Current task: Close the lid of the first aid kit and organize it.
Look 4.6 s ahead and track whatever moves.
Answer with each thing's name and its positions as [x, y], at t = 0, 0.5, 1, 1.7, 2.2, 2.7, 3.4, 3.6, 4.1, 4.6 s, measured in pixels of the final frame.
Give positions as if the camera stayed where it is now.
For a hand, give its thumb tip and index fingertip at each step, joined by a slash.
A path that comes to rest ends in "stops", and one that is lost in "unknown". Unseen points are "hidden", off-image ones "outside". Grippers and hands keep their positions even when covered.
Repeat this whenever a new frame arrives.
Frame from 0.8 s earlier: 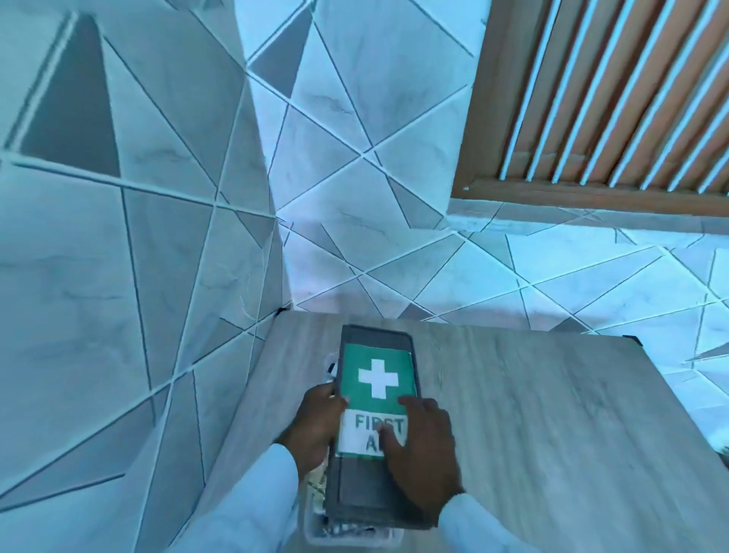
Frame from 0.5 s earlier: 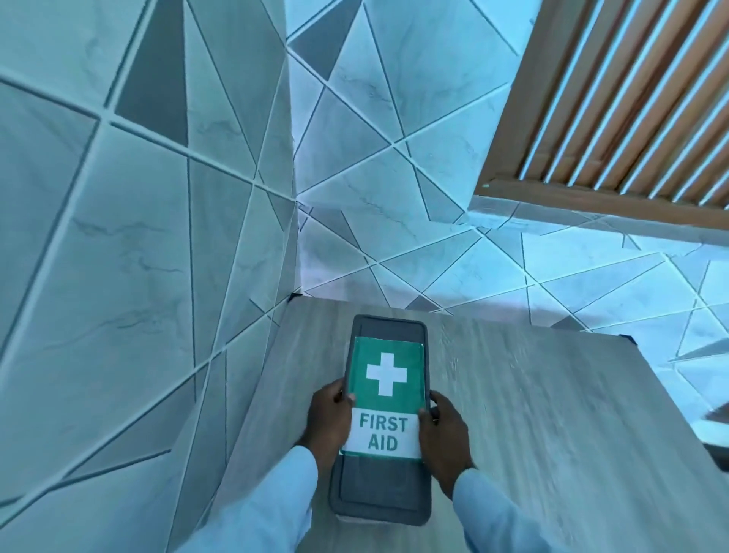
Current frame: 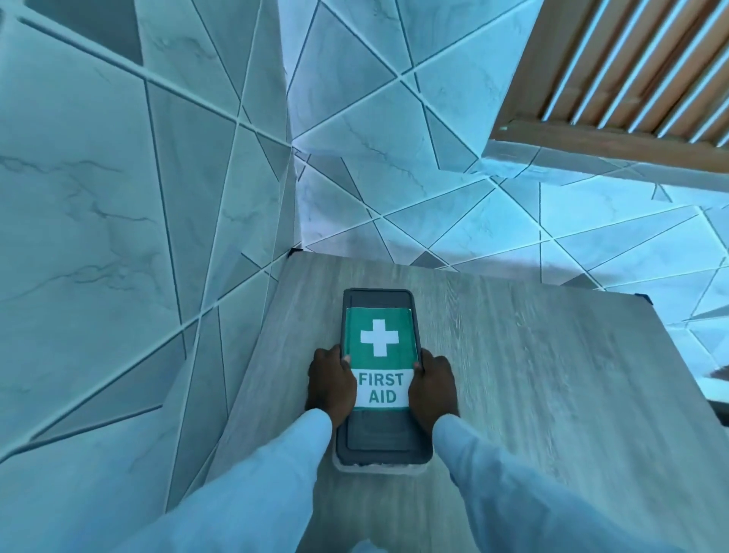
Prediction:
left hand: [344, 354]/[348, 362] [349, 364]/[348, 357] [349, 360]/[347, 351] [380, 424]/[358, 379] [380, 422]/[360, 374] [369, 332]/[351, 300] [377, 310]/[365, 288] [377, 308]/[367, 291] [379, 380]/[366, 347] [380, 428]/[368, 403]
right hand: [418, 365]/[413, 368] [414, 379]/[415, 363] [414, 376]/[419, 350] [403, 376]/[417, 361] [384, 395]/[413, 358] [385, 337]/[408, 310] [384, 317]/[404, 294] [386, 317]/[404, 294] [389, 379]/[401, 352] [397, 429]/[409, 388]

